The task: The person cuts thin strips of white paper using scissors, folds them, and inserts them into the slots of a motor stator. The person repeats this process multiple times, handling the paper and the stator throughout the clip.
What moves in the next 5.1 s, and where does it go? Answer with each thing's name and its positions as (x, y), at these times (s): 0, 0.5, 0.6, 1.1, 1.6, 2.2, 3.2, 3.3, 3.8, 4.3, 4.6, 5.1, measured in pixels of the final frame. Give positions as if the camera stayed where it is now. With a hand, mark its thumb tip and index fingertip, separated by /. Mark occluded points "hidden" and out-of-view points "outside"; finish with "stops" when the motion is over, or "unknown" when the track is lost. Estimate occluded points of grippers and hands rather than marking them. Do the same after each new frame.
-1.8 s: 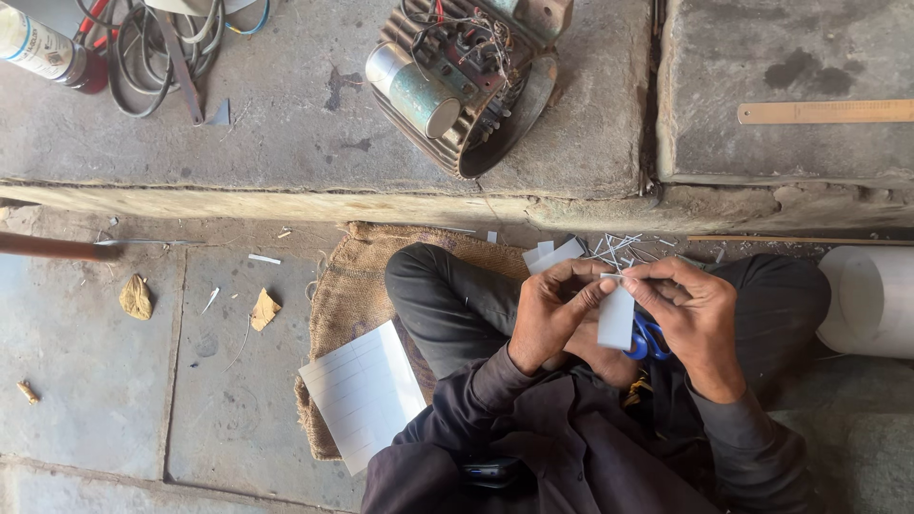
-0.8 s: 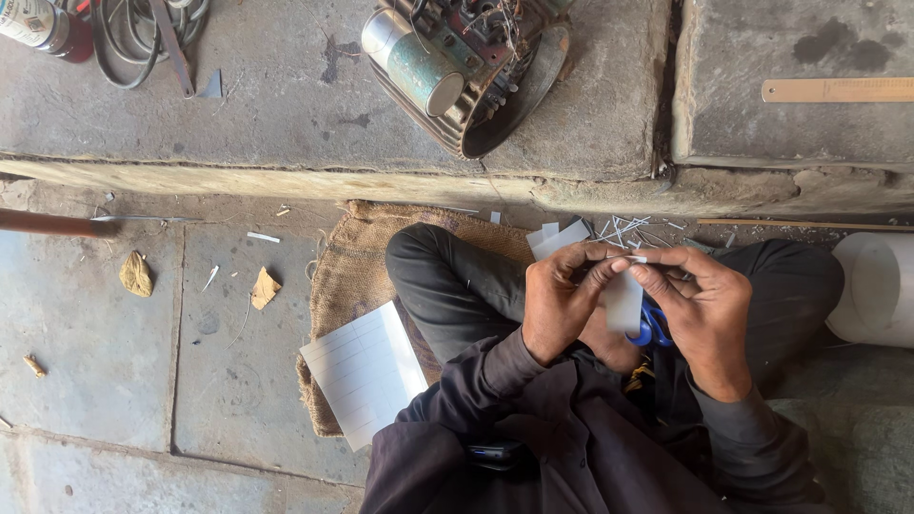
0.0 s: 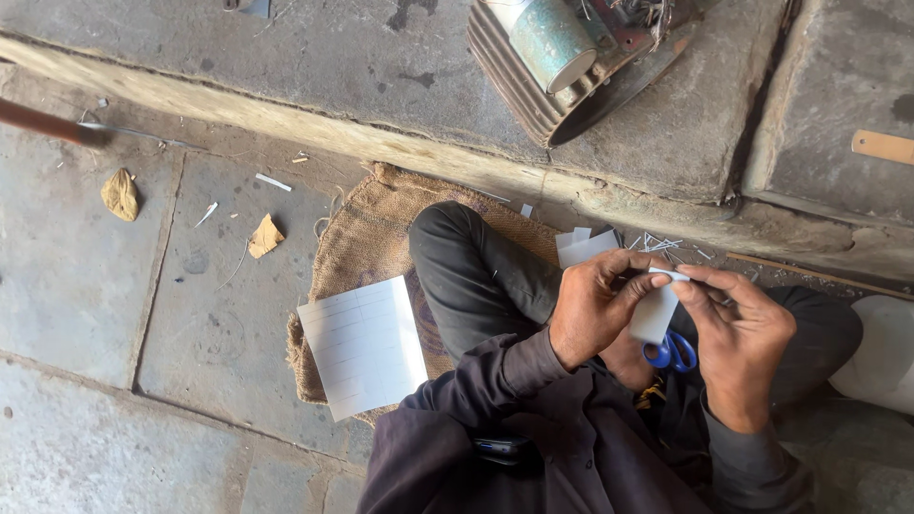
white paper strip: (654, 306) (657, 305) (660, 306) (675, 315) (673, 317) (679, 325) (674, 321) stops
left hand: (661, 283)/(662, 264) (665, 276)/(667, 261) (668, 277)/(672, 263) (682, 279)/(681, 266) (682, 283)/(683, 271) (679, 290)/(681, 273) stops
right hand: (679, 283)/(688, 262) (678, 277)/(691, 264) (684, 277)/(694, 266) (699, 279)/(710, 271) (695, 284)/(703, 275) (692, 290)/(701, 279) (695, 292)/(707, 278) stops

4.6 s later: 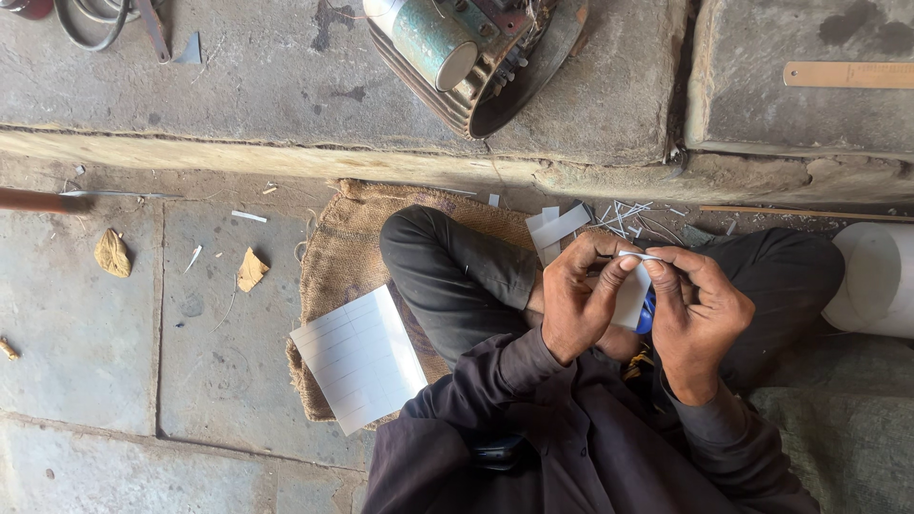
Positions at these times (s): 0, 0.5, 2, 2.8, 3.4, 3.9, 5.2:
white paper strip: (633, 291) (629, 289) (631, 275) (697, 82) (701, 95) (704, 99) (712, 100)
long metal ruler: (850, 74) (850, 74) (850, 74) outside outside outside outside
left hand: (635, 259)/(631, 252) (633, 256)/(630, 247) (635, 264)/(635, 256) (743, 107)/(770, 75) (750, 168)/(748, 100) (755, 173)/(754, 102) (735, 160)/(753, 98)
right hand: (651, 256)/(659, 247) (653, 259)/(658, 244) (651, 263)/(654, 252) (791, 73)/(811, 36) (754, 95)/(764, 75) (757, 91)/(770, 88) (765, 97)/(768, 84)

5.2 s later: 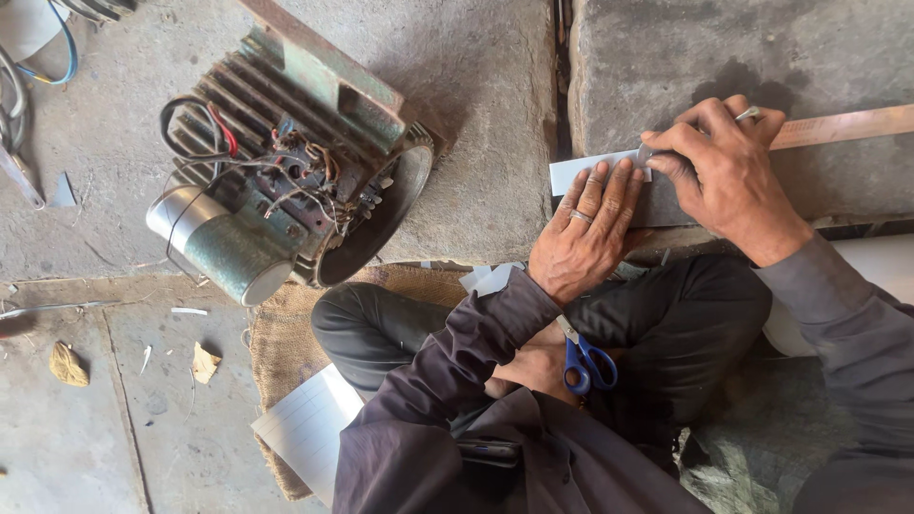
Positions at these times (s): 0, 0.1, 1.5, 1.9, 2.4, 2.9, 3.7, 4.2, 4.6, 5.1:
white paper strip: (600, 171) (600, 172) (606, 160) (606, 161) (606, 185) (643, 278) (638, 318) (637, 315) (608, 250) (629, 150)
long metal ruler: (800, 133) (800, 137) (853, 188) (842, 178) outside outside outside outside outside outside
left hand: (633, 227)/(636, 172) (634, 228)/(636, 172) (650, 216)/(642, 158) (660, 218)/(664, 160) (663, 217)/(643, 155) (610, 269)/(612, 248) (615, 323)/(627, 312) (623, 320)/(628, 309) (598, 248)/(595, 232) (640, 140)/(635, 109)
right hand: (651, 162)/(653, 148) (651, 169)/(653, 155) (653, 160)/(663, 139) (637, 122)/(653, 112) (640, 159)/(650, 144) (664, 309)/(710, 286) (648, 310)/(655, 307) (648, 304)/(654, 302) (698, 267)/(702, 251) (628, 131)/(643, 89)

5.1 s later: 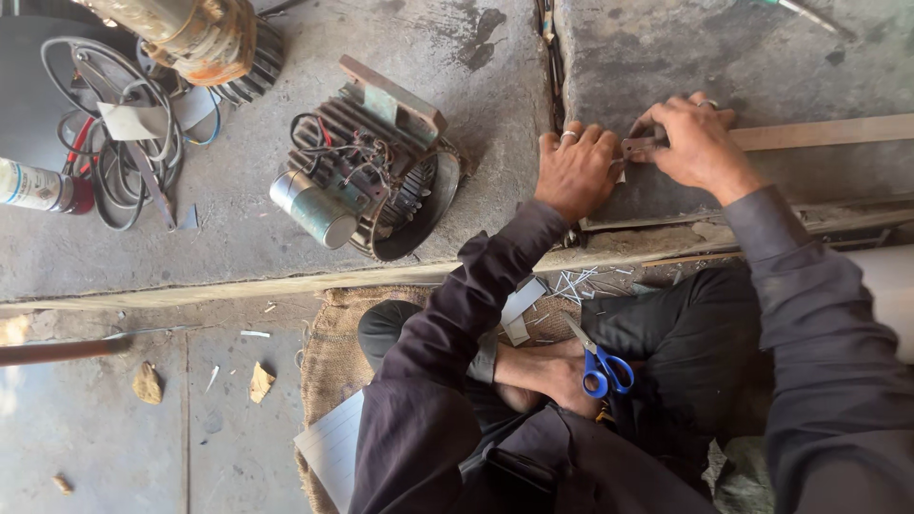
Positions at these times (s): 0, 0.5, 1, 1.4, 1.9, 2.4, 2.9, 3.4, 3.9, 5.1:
white paper strip: (617, 168) (585, 176) stops
long metal ruler: (777, 137) (757, 132) (726, 135) (702, 121) (730, 130) (726, 121) (718, 128) (727, 153) (742, 144) (769, 148)
left hand: (625, 160)/(617, 137) (643, 219)/(617, 173) (655, 233)/(621, 176) (657, 241)/(625, 181) (653, 231)/(625, 176) (630, 233)/(612, 173) (631, 237)/(612, 175) (635, 236)/(615, 177) (634, 229)/(614, 168) (635, 228)/(616, 165)
right hand: (614, 153)/(622, 122) (627, 155)/(630, 142) (633, 169)/(632, 159) (631, 167)/(633, 160) (625, 157)/(634, 146) (633, 155)/(635, 149) (637, 174)/(629, 165) (644, 190)/(634, 176) (636, 177)/(643, 164) (614, 153)/(630, 143)

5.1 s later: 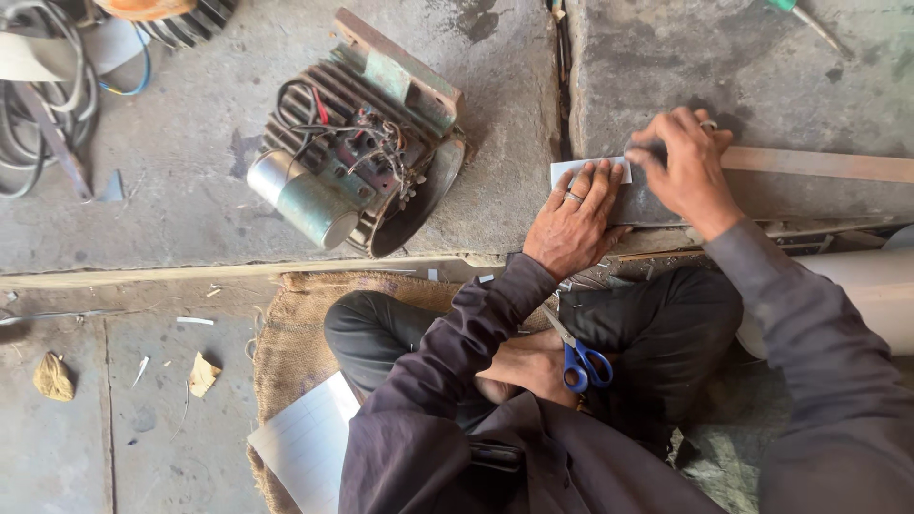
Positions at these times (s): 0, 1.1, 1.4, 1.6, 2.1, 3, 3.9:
white paper strip: (590, 173) (550, 339) (536, 357) (534, 358) (461, 258) hidden (474, 189)
long metal ruler: (783, 163) (663, 149) (663, 149) (663, 149) (663, 149) hidden hidden
left hand: (628, 227)/(617, 162) (536, 341)/(526, 309) (519, 365)/(517, 334) (510, 358)/(509, 333) (453, 337)/(436, 288) (428, 342)/(437, 323) (429, 361)/(437, 340)
right hand: (617, 149)/(634, 140) (554, 322)/(560, 314) (516, 376)/(516, 355) (516, 372)/(523, 331) (465, 268)/(466, 255) (453, 177)/(453, 162) (458, 187)/(460, 165)

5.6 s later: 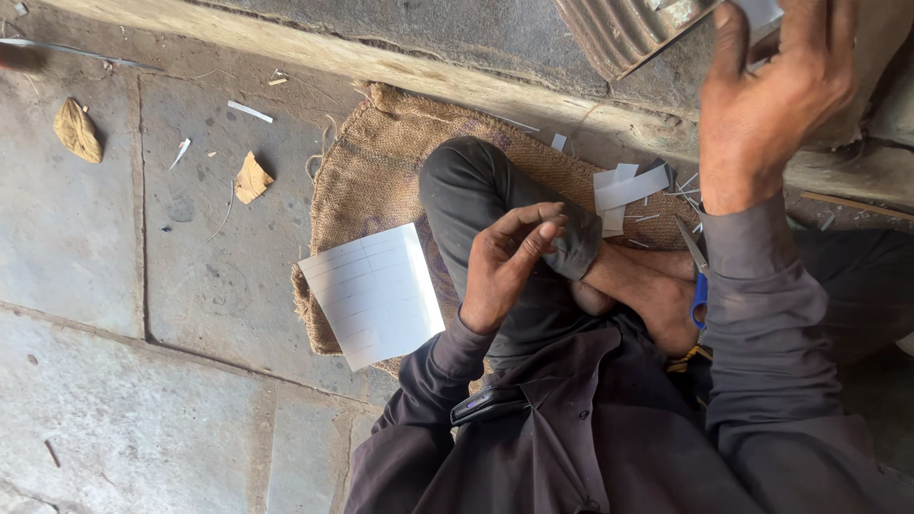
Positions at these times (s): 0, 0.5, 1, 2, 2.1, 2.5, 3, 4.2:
white paper strip: (758, 11) outside hidden hidden hidden hidden hidden hidden
left hand: (551, 231)/(560, 208) outside outside outside outside outside outside outside
right hand: (739, 31)/outside (727, 16)/outside (722, 29)/(743, 4) (723, 33)/(727, 3) outside/(721, 6) outside outside (667, 57)/(670, 47)

